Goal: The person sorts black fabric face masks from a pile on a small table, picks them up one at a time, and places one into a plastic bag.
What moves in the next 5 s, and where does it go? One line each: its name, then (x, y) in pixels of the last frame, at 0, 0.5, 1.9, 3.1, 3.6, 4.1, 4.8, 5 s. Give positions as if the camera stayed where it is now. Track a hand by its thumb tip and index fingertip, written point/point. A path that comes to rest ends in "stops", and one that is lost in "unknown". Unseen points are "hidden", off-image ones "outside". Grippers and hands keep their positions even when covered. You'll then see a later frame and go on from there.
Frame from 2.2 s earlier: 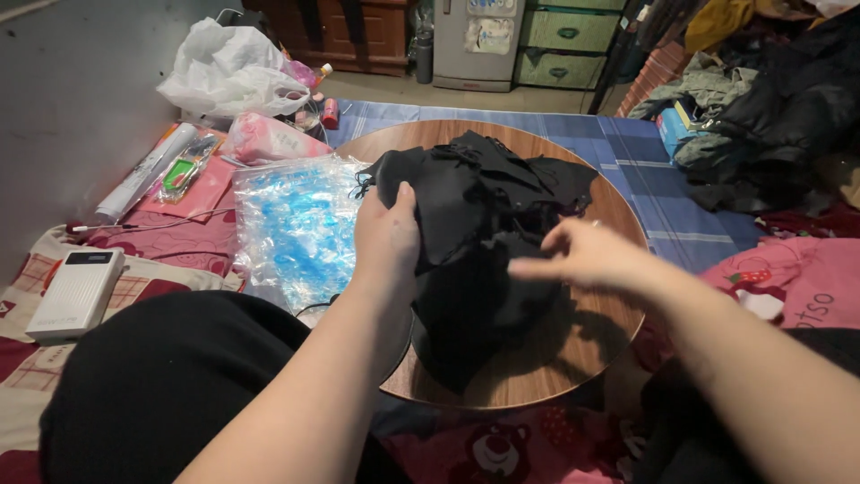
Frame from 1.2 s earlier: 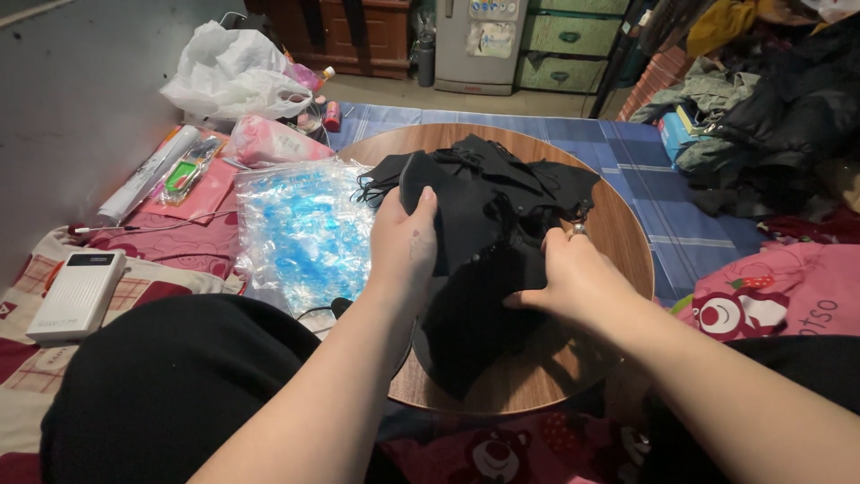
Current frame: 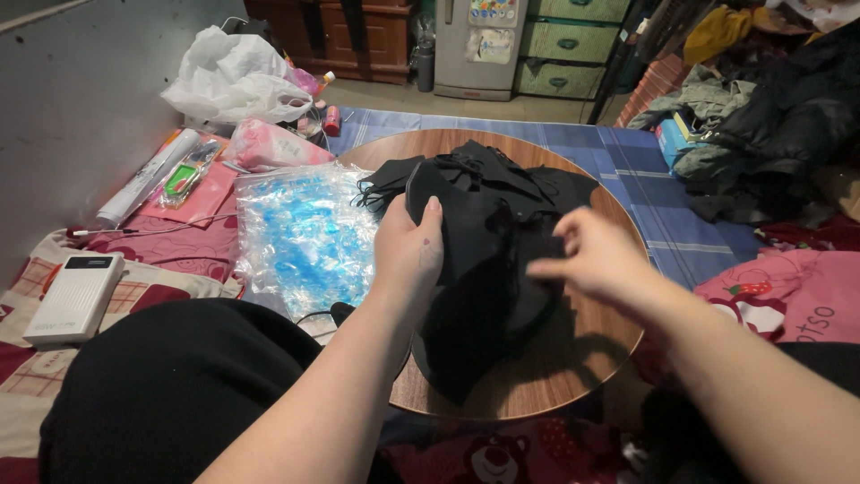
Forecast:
stack of black face masks: (460, 234) (475, 255) (490, 267) (507, 270) (501, 254) (448, 234) stops
black face mask: (527, 276) (553, 251) (519, 268) (517, 273) hidden hidden hidden hidden
left hand: (430, 193)/(423, 194) (461, 215)/(461, 221) (503, 222)/(493, 224) (506, 234)/(494, 226) (476, 202)/(477, 199) (409, 195)/(412, 198) stops
right hand: (535, 273)/(561, 239) (538, 218)/(538, 200) (520, 235)/(517, 231) (505, 241)/(516, 236) (510, 233)/(519, 236) (518, 289)/(550, 265) (512, 309)/(551, 264) (511, 315)/(554, 270)

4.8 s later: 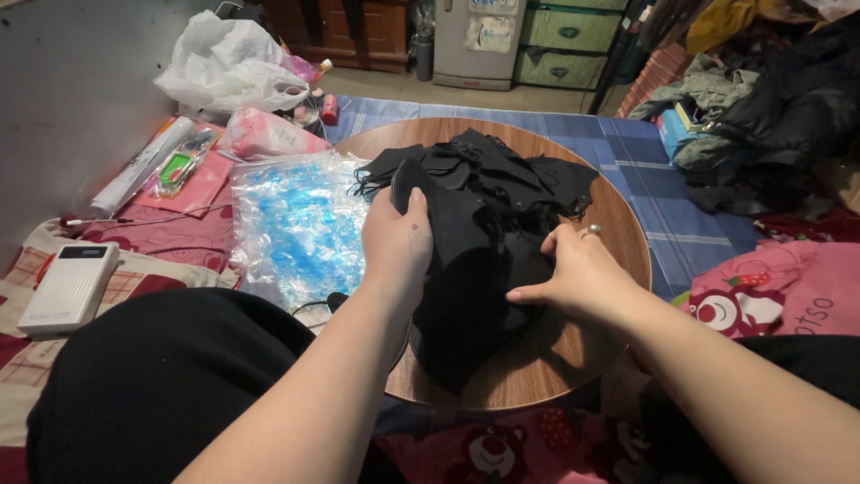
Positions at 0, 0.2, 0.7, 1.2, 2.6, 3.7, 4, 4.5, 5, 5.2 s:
stack of black face masks: (447, 225) (448, 225) (450, 226) (455, 235) (462, 225) (502, 270) (506, 270) (513, 264) (482, 219) (457, 213)
black face mask: (511, 289) (511, 290) (512, 284) (538, 246) (509, 242) (522, 267) (522, 269) (524, 267) hidden hidden
left hand: (413, 182)/(409, 187) (413, 182)/(408, 187) (414, 185)/(409, 190) (423, 201)/(420, 207) (459, 191)/(456, 196) (475, 185)/(497, 225) (475, 190)/(492, 226) (515, 222)/(509, 217) (456, 179)/(453, 181) (430, 173)/(428, 179)
right hand: (510, 301)/(550, 255) (509, 306)/(553, 261) (513, 287)/(532, 251) (548, 205)/(555, 188) (527, 207)/(535, 198) (516, 233)/(531, 226) (514, 234)/(530, 231) (503, 224)/(521, 206) (532, 213)/(533, 210) (548, 218)/(555, 210)

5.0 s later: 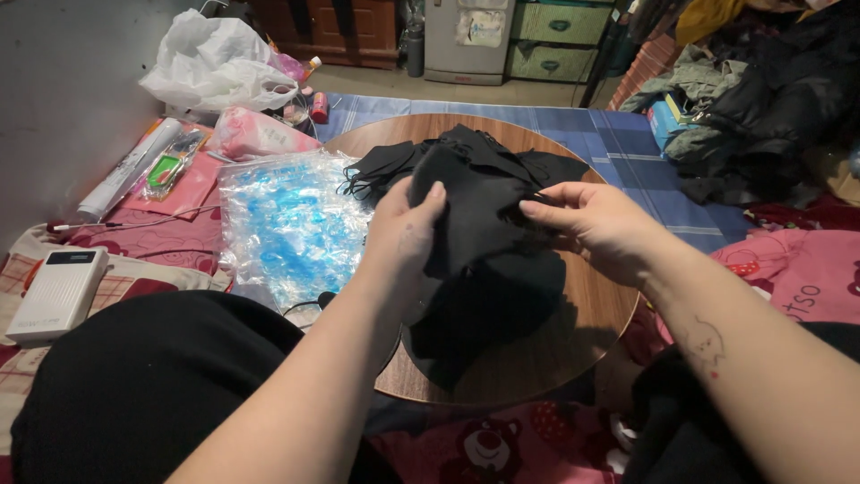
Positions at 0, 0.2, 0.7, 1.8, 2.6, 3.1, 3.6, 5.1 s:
stack of black face masks: (470, 215) (444, 210) (428, 206) (481, 242) (457, 229) (485, 255) (497, 257) (506, 253)
black face mask: hidden (512, 286) (514, 285) (534, 249) (517, 215) (506, 246) (502, 251) (511, 254)
left hand: (442, 176)/(440, 178) (416, 171)/(415, 177) (401, 168)/(394, 174) (497, 218)/(493, 203) (459, 198)/(444, 199) (477, 189)/(486, 213) (435, 183)/(489, 211) (502, 215)/(483, 231)
right hand: (520, 208)/(521, 206) (536, 213)/(544, 205) (535, 292)/(568, 273) (519, 232)/(517, 199) (545, 186)/(553, 198) (512, 228)/(512, 236) (504, 235)/(507, 239) (502, 228)/(504, 225)

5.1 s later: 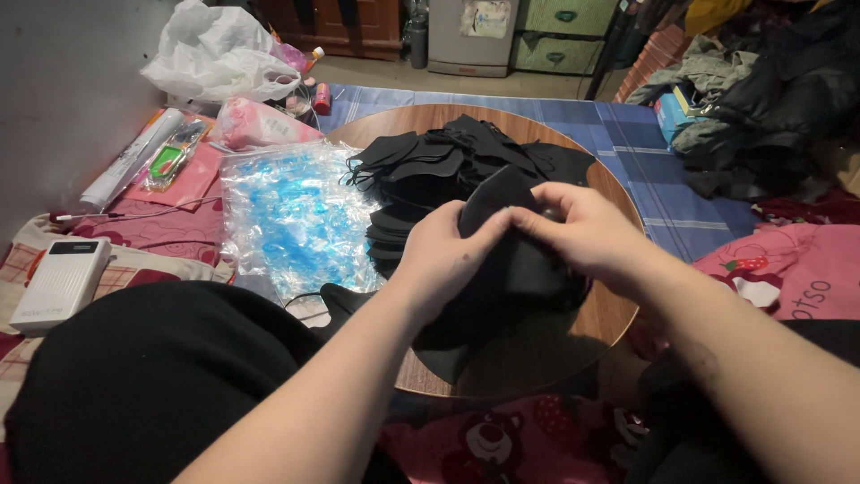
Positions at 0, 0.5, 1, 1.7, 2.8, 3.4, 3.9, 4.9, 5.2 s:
stack of black face masks: (511, 245) (508, 227) (518, 224) (528, 217) (537, 219) (530, 238) (525, 246) (477, 244) (480, 244)
clear plastic bag with blue print: hidden hidden (297, 222) (299, 217) (472, 134) (453, 226) (435, 244) (442, 194) (453, 185)
left hand: (506, 205)/(487, 222) (496, 196)/(488, 203) (281, 252)/(260, 223) (248, 209)/(249, 216) (449, 118)/(452, 89) (429, 175)/(373, 161) (405, 163)/(402, 178) (419, 162)/(419, 168) (435, 170)/(437, 169)
right hand: (506, 219)/(509, 216) (514, 213)/(506, 204) (525, 193)/(522, 197) (533, 192)/(529, 193) (553, 174)/(504, 188) (536, 201)/(525, 202) (516, 230)/(500, 217) (464, 244)/(471, 229) (470, 241)/(480, 230)

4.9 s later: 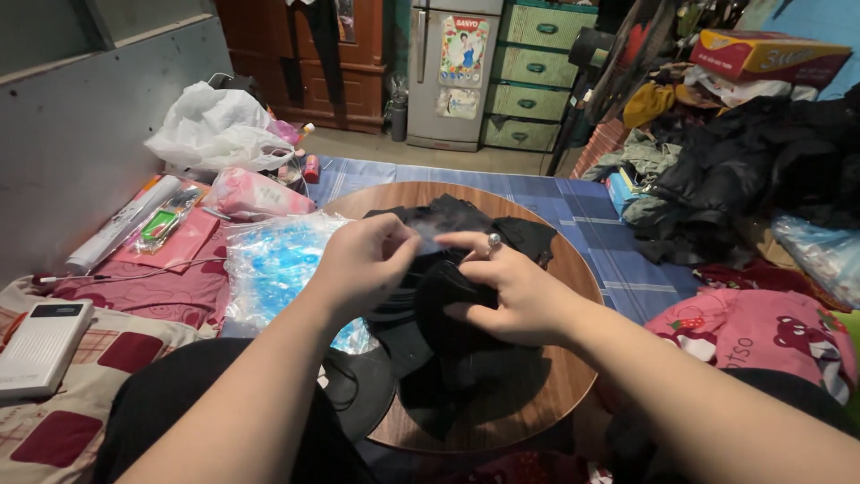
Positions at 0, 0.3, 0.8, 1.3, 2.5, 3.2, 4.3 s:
stack of black face masks: (464, 312) (466, 311) (467, 321) (459, 328) (462, 320) (483, 328) (487, 328)
clear plastic bag with blue print: (433, 269) (442, 261) (445, 259) (445, 261) (436, 240) (469, 245) (450, 234)
left hand: (414, 242)/(414, 247) (428, 250)/(429, 248) (429, 253)/(429, 255) (441, 268)/(438, 266) (442, 246)/(452, 232) (449, 251)/(459, 259) (456, 245)/(473, 237)
right hand: (453, 312)/(458, 299) (458, 309)/(465, 300) (463, 321)/(468, 311) (455, 326)/(463, 316) (456, 295)/(455, 285) (476, 299)/(458, 246) (490, 301)/(467, 264)

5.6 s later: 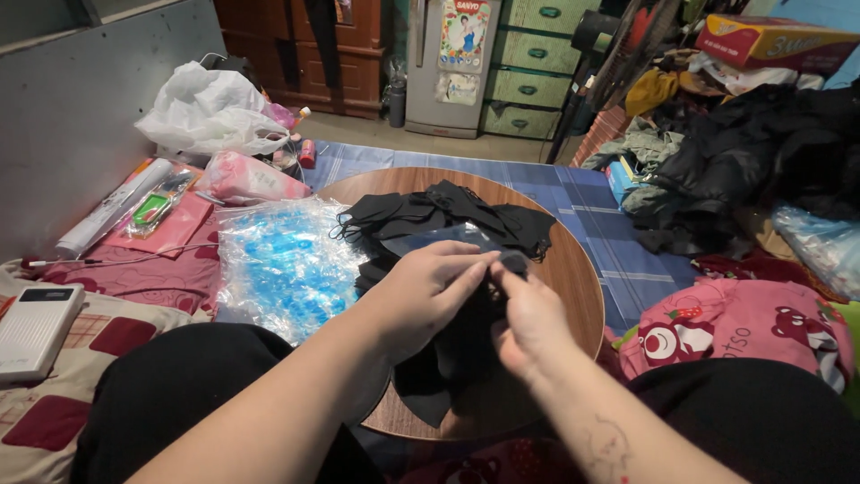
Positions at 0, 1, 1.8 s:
stack of black face masks: (477, 302) (485, 295) (460, 224)
clear plastic bag with blue print: (450, 253) (485, 279) (460, 222)
left hand: (487, 265)/(502, 257) (453, 235)/(434, 252) (427, 193)/(434, 200)
right hand: (492, 263)/(491, 263) (500, 276)/(500, 248) (592, 231)/(547, 243)

